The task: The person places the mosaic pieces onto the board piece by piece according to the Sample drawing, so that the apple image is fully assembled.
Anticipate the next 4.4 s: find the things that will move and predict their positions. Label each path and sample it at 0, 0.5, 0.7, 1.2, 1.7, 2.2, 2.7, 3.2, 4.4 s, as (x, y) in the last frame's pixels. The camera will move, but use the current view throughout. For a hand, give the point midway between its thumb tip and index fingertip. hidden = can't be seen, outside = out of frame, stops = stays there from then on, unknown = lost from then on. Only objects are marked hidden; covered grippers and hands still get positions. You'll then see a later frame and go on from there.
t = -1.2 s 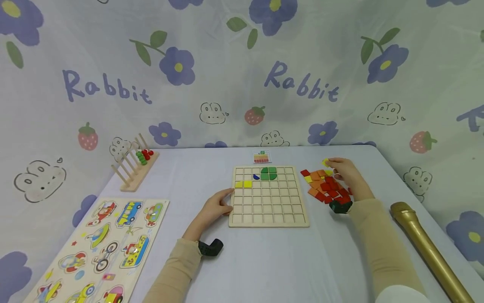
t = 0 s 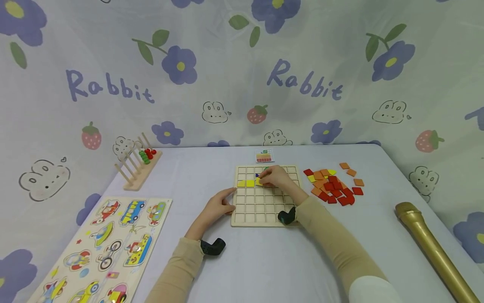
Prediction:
yellow square tile: (332, 172) (332, 172) (332, 172) (332, 172) (331, 172) (331, 172) (331, 169) (298, 170) (268, 182)
right hand: (255, 180) (254, 182) (254, 182) (274, 175) (325, 167) (331, 172) (329, 168) (295, 166) (264, 180)

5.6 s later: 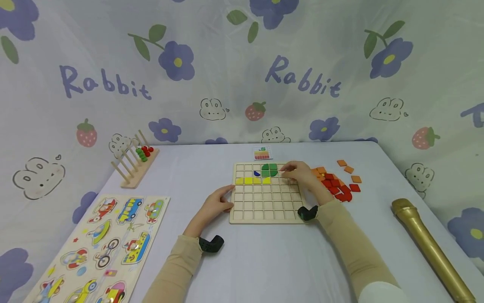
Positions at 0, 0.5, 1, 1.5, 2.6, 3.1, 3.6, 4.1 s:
yellow square tile: (309, 176) (309, 176) (308, 176) (309, 174) (309, 176) (307, 173) (283, 175) (275, 179)
right hand: (278, 173) (304, 173) (308, 176) (308, 175) (309, 179) (307, 173) (282, 173) (273, 177)

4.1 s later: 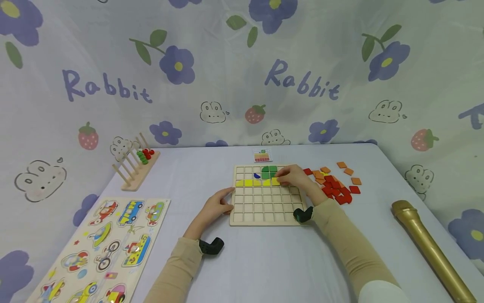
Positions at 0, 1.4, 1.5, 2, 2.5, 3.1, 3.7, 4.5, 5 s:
yellow quarter-circle tile: hidden hidden hidden (324, 175) (324, 174) (325, 175) (305, 174) (283, 182) (283, 182)
right hand: (272, 179) (295, 172) (301, 171) (318, 172) (322, 174) (322, 175) (301, 171) (279, 180) (280, 179)

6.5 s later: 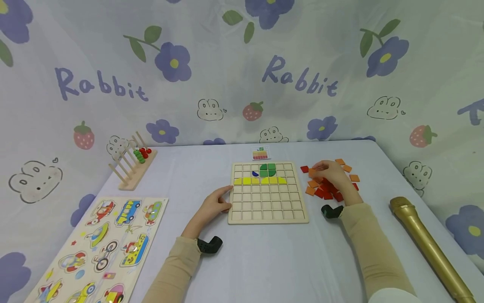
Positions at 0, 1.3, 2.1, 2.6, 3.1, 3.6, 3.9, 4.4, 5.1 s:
orange square tile: (313, 173) (284, 188) stops
orange square tile: hidden (318, 179) (318, 179) (318, 178) (315, 177) (298, 177) (289, 191) (285, 196) (285, 196)
right hand: (309, 171) (282, 187) (311, 175) (316, 178) (313, 177) (297, 177) (287, 188) (283, 195) (306, 178)

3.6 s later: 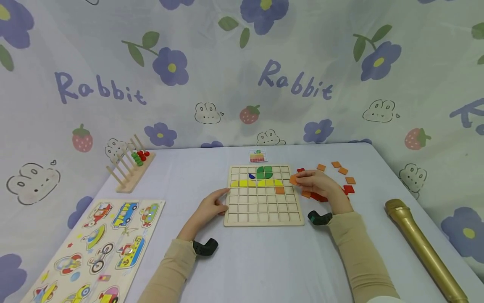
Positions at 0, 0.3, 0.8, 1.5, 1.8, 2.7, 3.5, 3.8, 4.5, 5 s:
orange square tile: (293, 179) (285, 193) (281, 198) stops
orange square tile: (350, 180) (350, 180) (350, 180) (350, 180) (350, 180) (349, 178) (285, 177) (271, 190) stops
right hand: (293, 179) (283, 190) (279, 197) (302, 180) (334, 173) (349, 179) (284, 179) (268, 191) (269, 189) (303, 176)

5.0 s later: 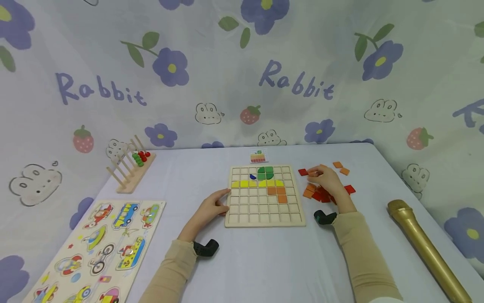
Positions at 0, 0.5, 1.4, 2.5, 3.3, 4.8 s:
orange square tile: (312, 173) (311, 175) (292, 176) (273, 199) stops
orange square tile: (311, 188) (311, 188) (311, 188) (311, 188) (311, 187) (286, 183)
right hand: (304, 176) (311, 176) (293, 176) (270, 197) (308, 182) (283, 181)

